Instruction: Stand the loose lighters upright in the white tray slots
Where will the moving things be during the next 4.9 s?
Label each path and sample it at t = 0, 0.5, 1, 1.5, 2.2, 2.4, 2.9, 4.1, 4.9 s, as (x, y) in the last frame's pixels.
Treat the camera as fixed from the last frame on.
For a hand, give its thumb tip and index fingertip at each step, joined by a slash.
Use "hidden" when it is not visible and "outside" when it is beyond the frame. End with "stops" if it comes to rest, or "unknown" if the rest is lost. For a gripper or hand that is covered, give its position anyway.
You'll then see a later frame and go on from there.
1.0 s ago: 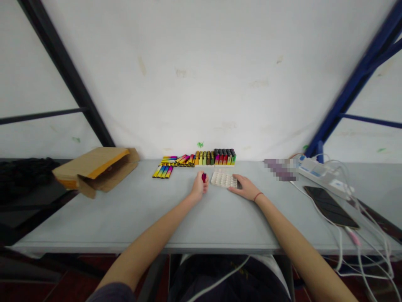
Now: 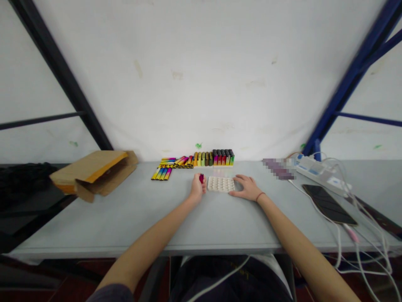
magenta and yellow lighter: (202, 179) (211, 170) (231, 175) stops
magenta and yellow lighter: (168, 174) (168, 174) (168, 174) (168, 174) (172, 175) (189, 176) (194, 176) (204, 172) (202, 174)
blue and yellow lighter: (163, 174) (163, 174) (163, 174) (163, 174) (167, 174) (184, 174) (188, 173) (189, 177) (189, 177)
light blue and yellow lighter: (159, 174) (159, 174) (159, 174) (159, 174) (162, 174) (179, 175) (184, 173) stops
white and yellow lighter: (155, 174) (155, 174) (155, 174) (155, 174) (157, 176) (174, 176) (179, 176) stops
left hand: (200, 172)/(201, 181) (217, 167)/(215, 169) (232, 173)/(233, 170) (212, 168)/(213, 166) (175, 175)/(167, 171) (189, 176)/(183, 171) (196, 176)/(191, 170) (210, 171)/(205, 171) (205, 173)/(204, 178)

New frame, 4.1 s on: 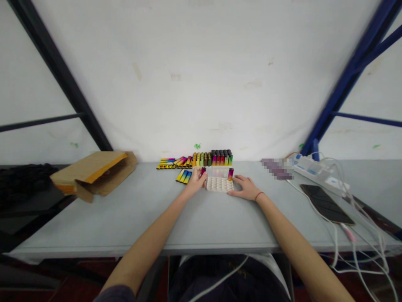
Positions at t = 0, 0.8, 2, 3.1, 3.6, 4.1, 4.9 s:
magenta and yellow lighter: (203, 172) (200, 175) (198, 172) (230, 176) stops
blue and yellow lighter: (188, 177) (188, 177) (188, 177) (188, 177) (188, 177) (195, 175) (204, 170)
left hand: (209, 172)/(204, 171) (204, 173)/(203, 179) (200, 173)/(200, 176) (230, 177)/(232, 172) (226, 175)/(229, 171) (193, 176)/(193, 176) (210, 166)/(209, 172)

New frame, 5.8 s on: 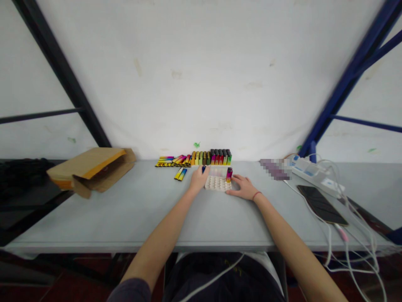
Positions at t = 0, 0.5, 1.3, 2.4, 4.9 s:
blue and yellow lighter: (203, 169) (207, 169) (228, 179) stops
left hand: (207, 167)/(207, 171) (212, 169)/(208, 167) (226, 176)/(229, 176) (195, 169)/(196, 166) unknown

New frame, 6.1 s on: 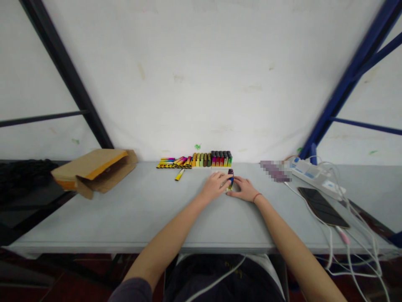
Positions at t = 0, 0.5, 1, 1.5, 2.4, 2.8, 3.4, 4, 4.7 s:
white and yellow lighter: (180, 174) (185, 171) (190, 167) (204, 175) (203, 173) (202, 172) (204, 172) (230, 184) (230, 185)
left hand: (230, 182)/(233, 178) (183, 168)/(182, 170) (195, 166)/(193, 165) (202, 160)/(204, 167) (201, 165)/(203, 174) (197, 163)/(203, 173) (201, 162)/(206, 171) (232, 182)/(232, 180) (232, 184)/(231, 182)

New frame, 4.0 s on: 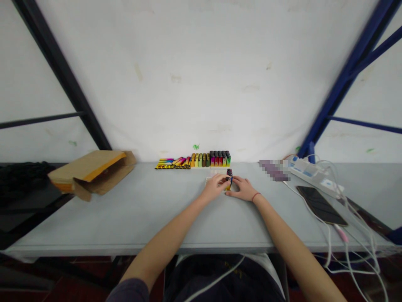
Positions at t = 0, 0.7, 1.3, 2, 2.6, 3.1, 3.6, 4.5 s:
blue and yellow lighter: hidden hidden hidden hidden hidden (169, 166) (163, 175) (172, 188)
magenta and yellow lighter: hidden hidden hidden hidden hidden (161, 161) (153, 170) (157, 176)
green and yellow lighter: hidden hidden hidden hidden hidden hidden (163, 167) (167, 175)
left hand: (231, 182)/(231, 180) (231, 184)/(230, 182) (222, 176)/(225, 171) (168, 164)/(169, 160) (171, 162)/(166, 159) (171, 163)/(168, 160) (161, 174)/(160, 169) (170, 185)/(168, 178)

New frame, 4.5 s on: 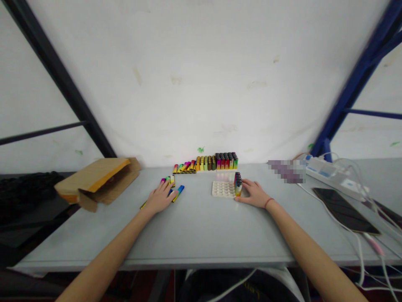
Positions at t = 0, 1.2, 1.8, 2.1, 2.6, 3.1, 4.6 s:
blue and yellow lighter: (178, 193) (199, 181) (210, 174) (210, 178) (205, 180) (206, 180) (229, 179)
green and yellow lighter: (145, 203) (170, 196) stops
magenta and yellow lighter: (163, 182) (177, 179) stops
green and yellow lighter: (172, 180) hidden (189, 177) stops
left hand: (176, 191)/(174, 183) (202, 183)/(197, 184) (216, 173)/(216, 174) (208, 167)/(212, 180) (202, 172)/(206, 183) (203, 173)/(206, 183) (229, 175)/(231, 173)

